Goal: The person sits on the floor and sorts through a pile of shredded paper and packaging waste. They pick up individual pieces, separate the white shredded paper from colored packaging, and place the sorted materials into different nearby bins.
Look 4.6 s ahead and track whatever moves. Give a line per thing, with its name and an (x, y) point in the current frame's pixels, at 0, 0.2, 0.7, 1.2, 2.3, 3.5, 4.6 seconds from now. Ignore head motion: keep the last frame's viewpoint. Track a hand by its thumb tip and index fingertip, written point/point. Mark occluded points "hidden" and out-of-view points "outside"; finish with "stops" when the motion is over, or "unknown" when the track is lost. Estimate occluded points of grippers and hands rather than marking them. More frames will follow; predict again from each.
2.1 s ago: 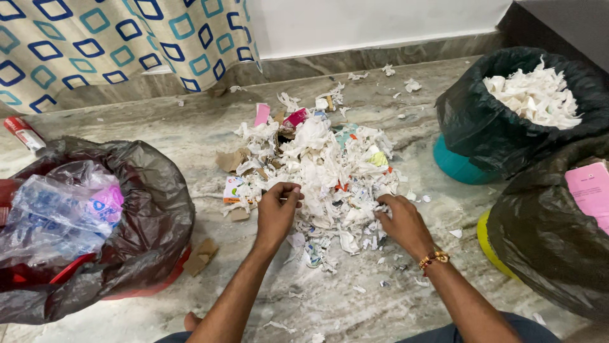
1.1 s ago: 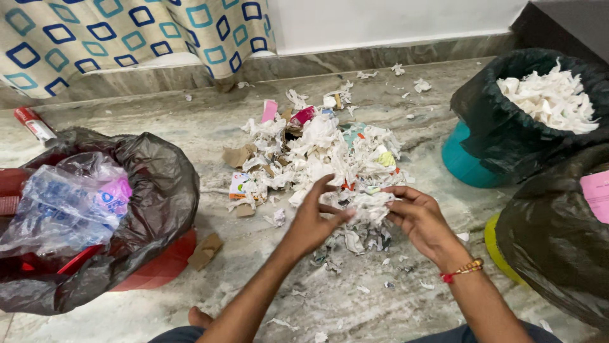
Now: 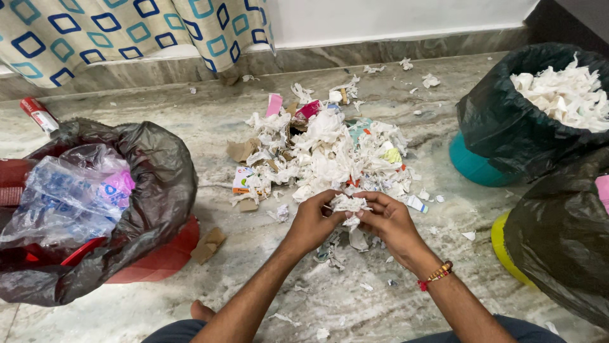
small wad of white shredded paper: (349, 205) (348, 202) (349, 205) (346, 207) (446, 145) (579, 84) hidden
left hand: (351, 215)/(343, 195) (347, 213)/(339, 204) (346, 212)/(336, 214) (343, 211)/(341, 209) (304, 173)/(299, 162) (305, 164)/(302, 155) (292, 163)/(297, 156)
right hand: (360, 213)/(355, 197) (360, 213)/(356, 198) (346, 222)/(349, 190) (347, 222)/(347, 197) (450, 160)/(454, 144) (576, 85)/(588, 65) (385, 201)/(396, 213)

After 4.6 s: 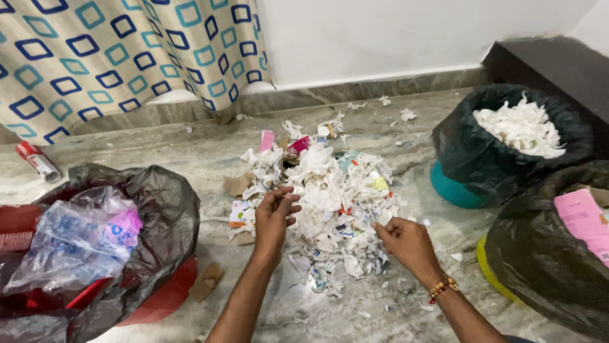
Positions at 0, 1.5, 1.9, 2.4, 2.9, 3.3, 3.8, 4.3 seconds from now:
orange packaging scrap: (344, 210) (344, 210) (344, 210) (344, 210) (342, 211) (352, 215) (338, 233) (334, 232)
left hand: (288, 197)/(291, 190) (305, 211)/(302, 204) (303, 246)/(303, 225) (298, 237)/(299, 227) (306, 233)/(303, 220) (311, 228)/(307, 214) (337, 229)/(337, 224) (332, 230)/(330, 225)
right hand: (376, 230)/(388, 240) (389, 233)/(369, 208) (346, 252)/(350, 216) (348, 237)/(347, 221) (339, 237)/(342, 211) (363, 215)/(363, 209) (353, 227)/(346, 216) (342, 233)/(341, 222)

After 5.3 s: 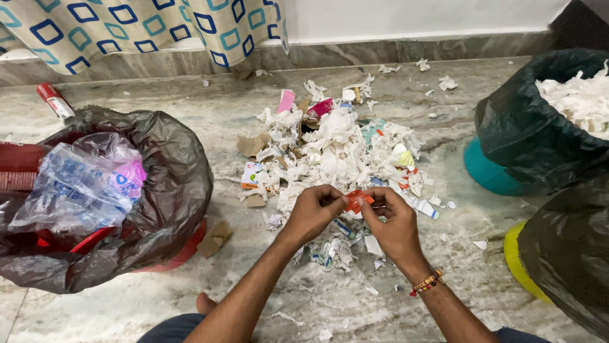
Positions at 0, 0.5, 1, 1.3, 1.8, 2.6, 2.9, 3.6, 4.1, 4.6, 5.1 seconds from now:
orange packaging scrap: (356, 200) (352, 200) (349, 203) (349, 202) (372, 191) (410, 184) (451, 185) outside outside outside outside
left hand: (345, 202)/(342, 204) (337, 195)/(345, 199) (342, 196)/(341, 204) (340, 193)/(342, 198) (345, 189)/(337, 174) (327, 177)/(319, 164) (318, 177)/(309, 163) (309, 179)/(307, 170) (305, 179)/(303, 169) (305, 174)/(304, 166) (308, 170)/(306, 163)
right hand: (362, 203)/(363, 195) (363, 212)/(356, 201) (358, 215)/(354, 205) (349, 219)/(352, 203) (375, 194)/(378, 183) (415, 188)/(412, 180) (454, 185)/(456, 171) outside outside (499, 192)/(501, 181) (399, 198)/(399, 186)

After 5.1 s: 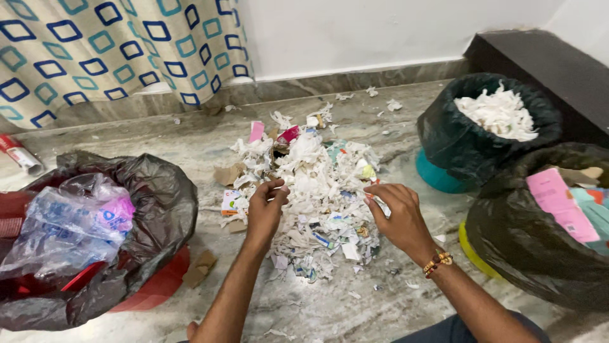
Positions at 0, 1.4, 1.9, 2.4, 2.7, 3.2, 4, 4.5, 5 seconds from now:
handful of white and printed paper shreds: hidden (325, 239) (321, 231) (326, 227) (328, 228) (326, 226) (329, 213) (331, 212) (338, 213)
left hand: (286, 188)/(283, 182) (307, 281)/(294, 221) (302, 247)/(299, 226) (320, 254)/(304, 213) (313, 257)/(313, 228) (303, 236)/(309, 231) (311, 219)/(318, 206) (322, 216)/(325, 205) (333, 225)/(328, 209)
right hand: (369, 203)/(367, 193) (347, 262)/(350, 239) (356, 248)/(346, 230) (355, 235)/(353, 218) (352, 237)/(351, 222) (354, 232)/(354, 216) (351, 220)/(348, 212) (347, 218)/(339, 210) (339, 221)/(339, 212)

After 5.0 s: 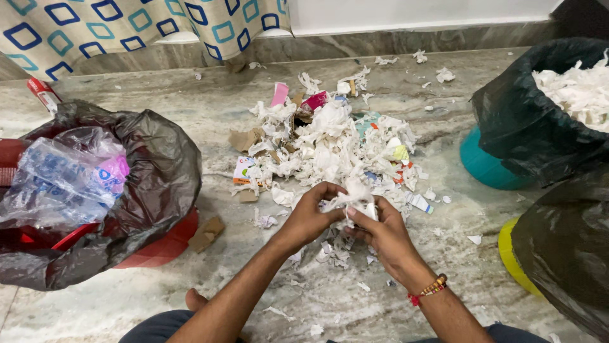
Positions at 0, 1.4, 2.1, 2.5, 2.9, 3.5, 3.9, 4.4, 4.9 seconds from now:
handful of white and printed paper shreds: (352, 202) (348, 217) (371, 206) (493, 164) outside (582, 91) stops
left hand: (345, 213)/(342, 194) (317, 177)/(340, 174) (313, 165)/(326, 169) (311, 171)/(317, 175) (313, 172)/(319, 177) (309, 168)/(320, 174) (305, 165)/(314, 170) (309, 171)/(310, 173) (315, 181)/(313, 182)
right hand: (352, 210)/(354, 199) (338, 223)/(342, 204) (362, 208)/(363, 200) (494, 162)/(499, 152) outside (590, 72)/(604, 59) (442, 142)/(447, 125) (379, 203)/(385, 189) (338, 216)/(339, 198)

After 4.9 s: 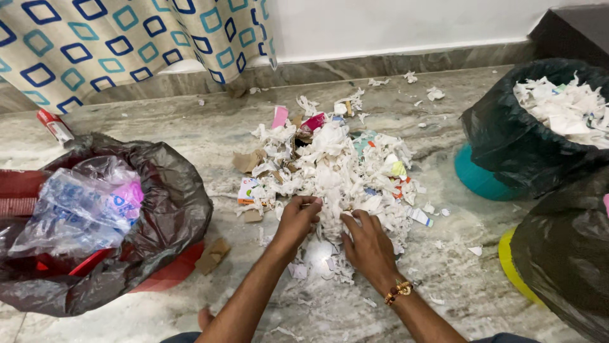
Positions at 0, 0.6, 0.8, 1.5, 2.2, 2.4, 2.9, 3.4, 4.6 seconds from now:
clump of white shredded tissue: (335, 212) (345, 217) (346, 215) (346, 209) (513, 157) (606, 104) (582, 103) (568, 103) (568, 103)
left hand: (319, 202)/(317, 202) (346, 228)/(343, 205) (342, 224)/(339, 207) (331, 200)/(333, 196) (306, 190)/(311, 188) (306, 188)/(311, 188) (307, 187)/(311, 187) (304, 187)/(309, 187) (308, 191)/(305, 185)
right hand: (343, 235)/(343, 217) (355, 222)/(354, 208) (344, 225)/(347, 200) (357, 219)/(357, 200) (510, 164)/(522, 143) (595, 108)/outside (577, 101)/(608, 80) (478, 147)/(484, 128) (348, 213)/(354, 205)

